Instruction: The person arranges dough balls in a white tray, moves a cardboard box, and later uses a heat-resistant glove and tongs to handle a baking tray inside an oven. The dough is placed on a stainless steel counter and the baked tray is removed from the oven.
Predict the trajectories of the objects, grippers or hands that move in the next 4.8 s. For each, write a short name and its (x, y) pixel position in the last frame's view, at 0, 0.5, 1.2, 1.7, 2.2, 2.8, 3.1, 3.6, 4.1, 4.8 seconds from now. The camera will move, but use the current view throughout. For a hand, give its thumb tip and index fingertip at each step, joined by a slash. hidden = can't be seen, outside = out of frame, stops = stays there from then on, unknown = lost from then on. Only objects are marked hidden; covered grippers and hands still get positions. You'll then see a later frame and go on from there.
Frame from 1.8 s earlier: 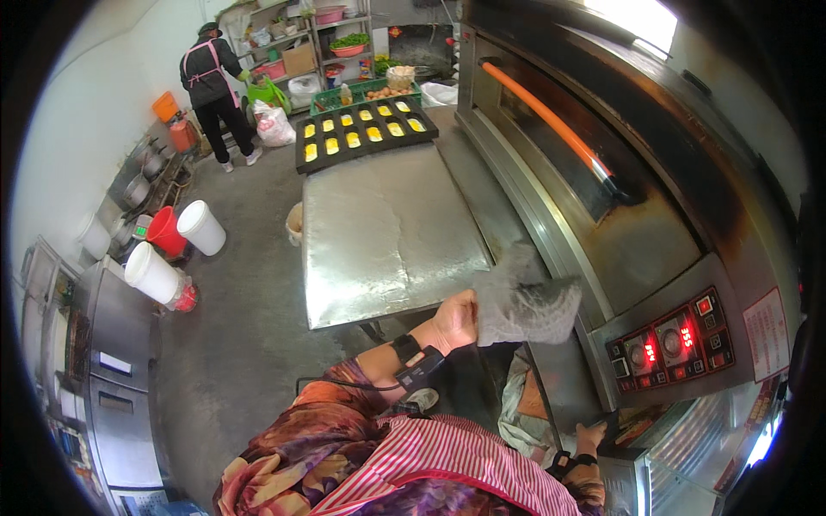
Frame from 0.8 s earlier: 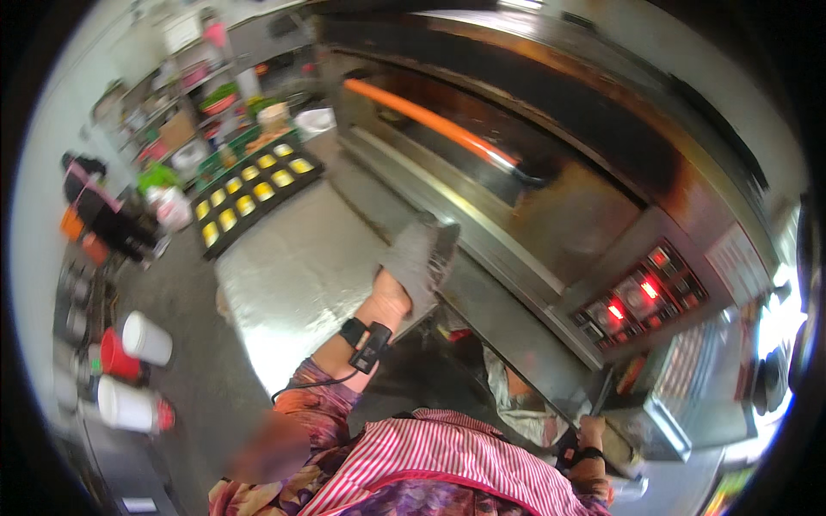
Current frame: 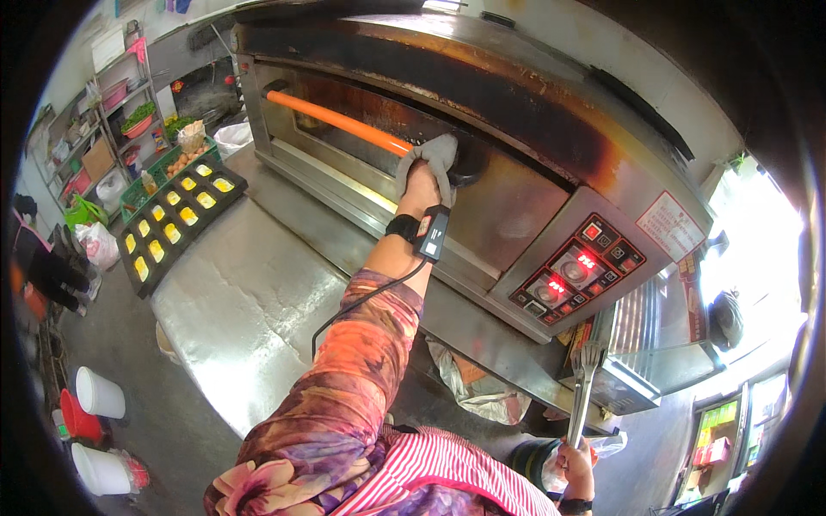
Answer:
grey oven mitt: (432, 161) (376, 257) (339, 324) (398, 226) (569, 400) (699, 437) (716, 420) (735, 327) (727, 308) (727, 308)
grey oven mitt: (727, 319) (727, 319) (727, 319) (727, 319) (727, 319) (727, 319) (731, 322) (718, 288) (689, 332) (565, 399)
metal tongs: (581, 397) (596, 393) (589, 387) (591, 393) (651, 413) (709, 482) (723, 470) (752, 372) (730, 378) (642, 363)
oven door with orange handle: (381, 161) (351, 194) (349, 219) stops
left hand: (416, 178)/(419, 178) (387, 240)/(394, 240) (344, 336)/(348, 323) (437, 238)/(434, 216) (597, 405)/(599, 414) (709, 348)/(714, 313) (716, 324)/(724, 307) (694, 300)/(691, 292) (655, 369)/(659, 353) (551, 392)/(560, 386)
right hand: (561, 450)/(565, 440) (573, 452)/(575, 441) (568, 449)/(566, 437) (561, 452)/(561, 446) (583, 430)/(597, 417) (690, 471)/(689, 465) (707, 457)/(701, 454) (738, 360)/(734, 360) (707, 385)/(701, 380) (582, 420)/(604, 405)

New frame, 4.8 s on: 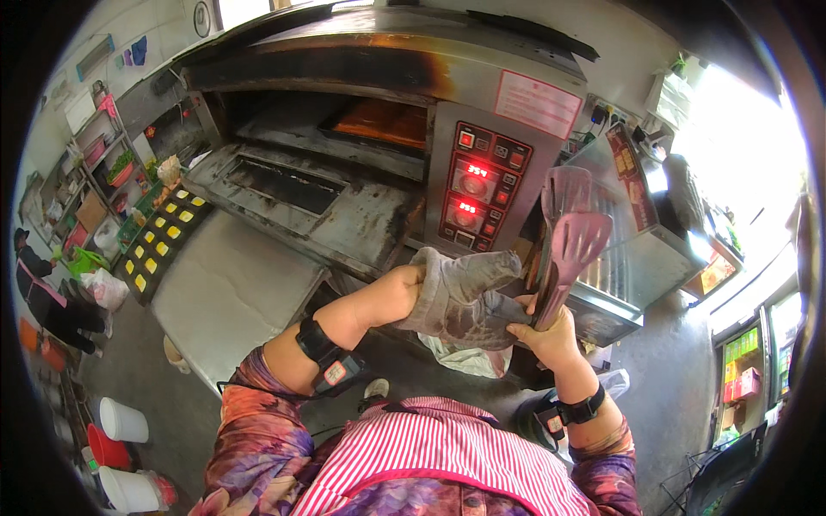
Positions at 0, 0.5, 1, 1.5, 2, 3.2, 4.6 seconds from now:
grey oven mitt: (465, 299) (356, 237) (375, 140) (403, 141) (353, 159) (305, 175) (345, 126)
metal tongs: (563, 255) (459, 206) (549, 267) (555, 302) (560, 297) (551, 308) (545, 319)
black baking tray of orange food: (381, 125) (381, 125) (367, 119) (374, 126) (355, 131) (328, 125) (334, 118)
left hand: (438, 288)/(453, 285) (378, 236)/(396, 236) (395, 144)/(392, 136) (415, 141)/(417, 138) (367, 166)/(366, 164) (319, 177)/(318, 176) (357, 125)/(355, 124)
right hand: (507, 330)/(530, 311) (406, 264)/(419, 237) (469, 307)/(489, 303) (483, 331)/(499, 334) (493, 331)/(509, 331) (495, 346)/(507, 347) (492, 356)/(504, 358)

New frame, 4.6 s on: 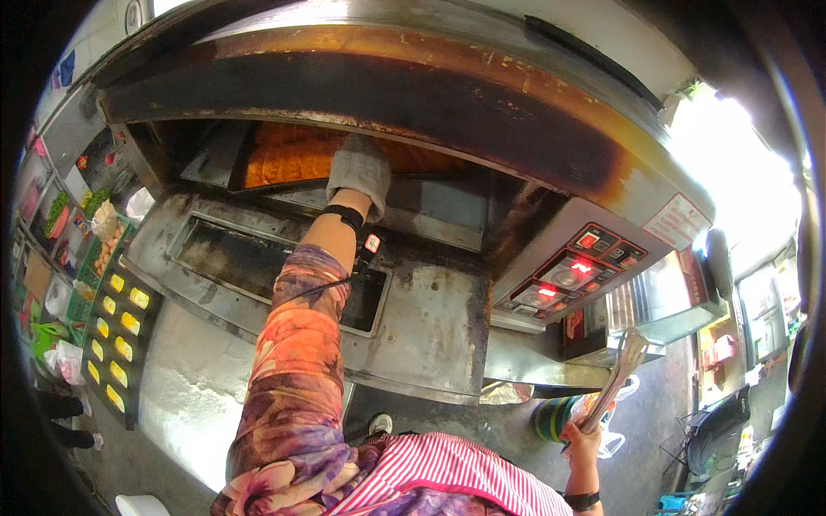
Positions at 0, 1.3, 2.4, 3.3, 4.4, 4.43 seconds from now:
grey oven mitt: (360, 172) (421, 257) (254, 300) (340, 255) (302, 274) (307, 268)
metal tongs: (612, 384) (615, 392) (608, 387) (606, 387) (583, 374) (583, 375)
black baking tray of orange food: (336, 155) (356, 185) (347, 207) (342, 194) (363, 208) (366, 205)
left hand: (378, 169)/(370, 165) (440, 259)/(429, 247) (279, 303)/(271, 293) (349, 281)/(346, 270) (316, 288)/(308, 279) (322, 281)/(315, 272)
right hand: (569, 424)/(579, 423) (575, 428)/(582, 428) (571, 426)/(581, 423) (568, 425)/(579, 422) (554, 413)/(563, 411) (554, 414)/(562, 412)

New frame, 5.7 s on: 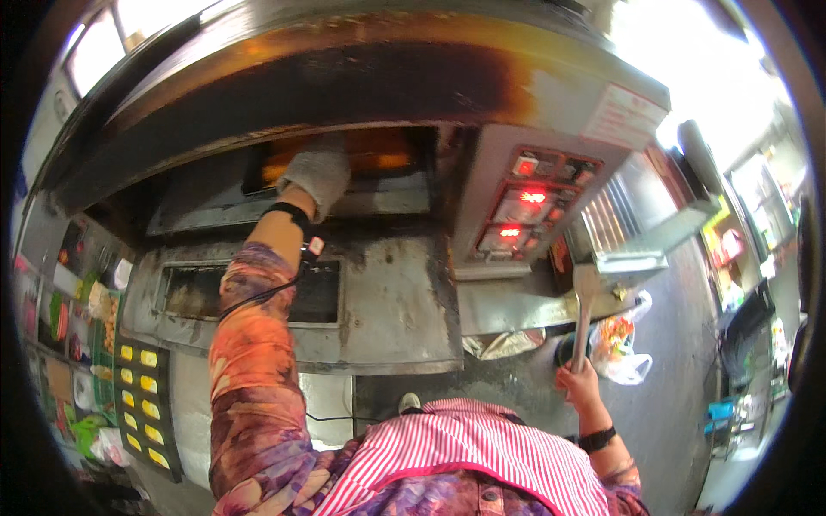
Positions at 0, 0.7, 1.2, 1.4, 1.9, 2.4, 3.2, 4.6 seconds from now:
grey oven mitt: (316, 177) (289, 452) (358, 381) (354, 374) (330, 316) (314, 230) (320, 234) (312, 237)
metal tongs: (582, 322) (550, 263) (535, 283) stops
oven door with orange handle: (290, 299) (290, 299) (290, 299) (290, 299) (258, 241) (264, 216) (267, 222) (267, 222)
left hand: (326, 175)/(324, 166) (276, 415)/(259, 402) (357, 368)/(365, 361) (348, 366)/(359, 361) (286, 251)/(299, 239) (283, 175)/(304, 177) (282, 176)/(298, 171) (286, 177)/(301, 178)
right hand: (559, 370)/(569, 365) (541, 292)/(546, 284) (559, 305)/(559, 288) (575, 298)/(573, 281) (671, 210)/(680, 183) unknown

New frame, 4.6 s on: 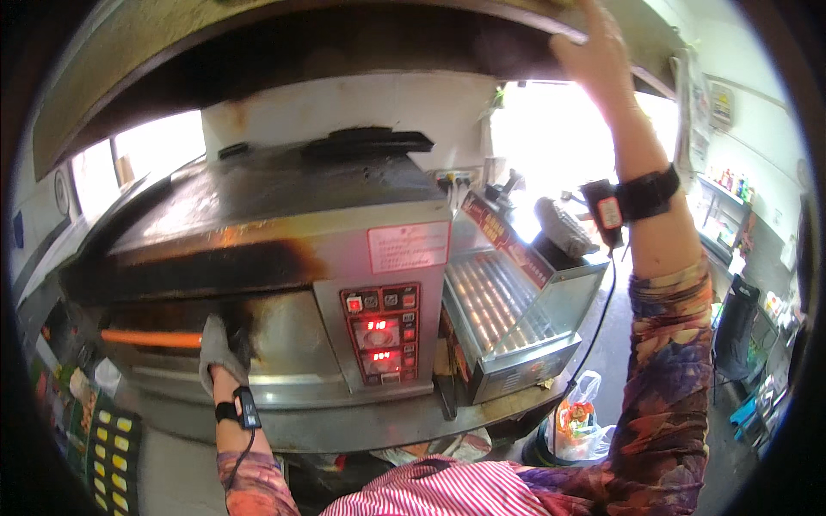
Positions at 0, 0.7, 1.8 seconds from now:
grey oven mitt: (221, 352) (307, 443) (373, 436)
left hand: (215, 319)/(227, 321) (327, 417)/(332, 408) outside/(334, 507)
right hand: (574, 41)/outside (500, 321)/(497, 282) (443, 397)/(426, 371)

